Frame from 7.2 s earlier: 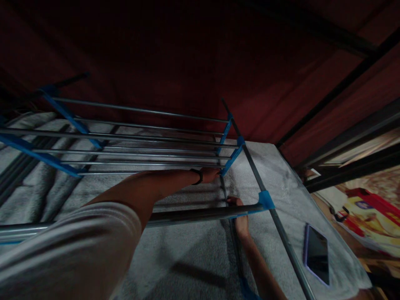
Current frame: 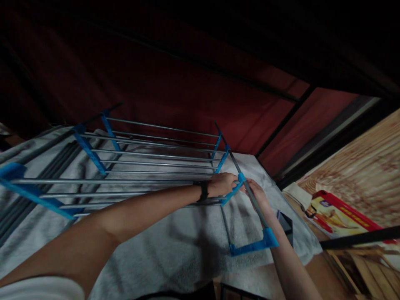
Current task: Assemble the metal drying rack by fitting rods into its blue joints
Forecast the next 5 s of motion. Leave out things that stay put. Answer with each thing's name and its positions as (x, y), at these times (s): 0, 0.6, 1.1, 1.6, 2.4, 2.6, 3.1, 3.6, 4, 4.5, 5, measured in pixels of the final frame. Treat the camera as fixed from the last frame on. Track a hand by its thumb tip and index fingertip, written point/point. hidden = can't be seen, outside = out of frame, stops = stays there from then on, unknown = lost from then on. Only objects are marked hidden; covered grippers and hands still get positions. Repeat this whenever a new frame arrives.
metal drying rack with blue joints: (162, 177) (162, 175) (162, 175) (161, 176) (159, 186) (159, 186) (159, 183) (161, 182) (161, 182) stops
left hand: (237, 186)/(237, 187) (237, 185)/(235, 188) (237, 184)/(235, 188) (238, 185)/(234, 190) (150, 253)/(169, 238) (117, 253)/(134, 239) (68, 232)/(57, 229) (78, 225)/(72, 216) (78, 226)/(77, 218) (79, 225)/(77, 218) (81, 226)/(77, 220)

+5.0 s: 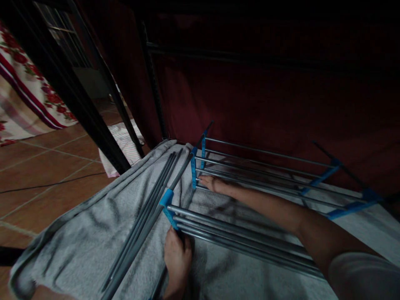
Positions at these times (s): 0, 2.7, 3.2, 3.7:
metal drying rack with blue joints: (244, 211) (243, 199) (252, 215) (260, 221)
right hand: (200, 182)/(197, 180) (198, 182)/(197, 179) (233, 201)/(222, 199) outside

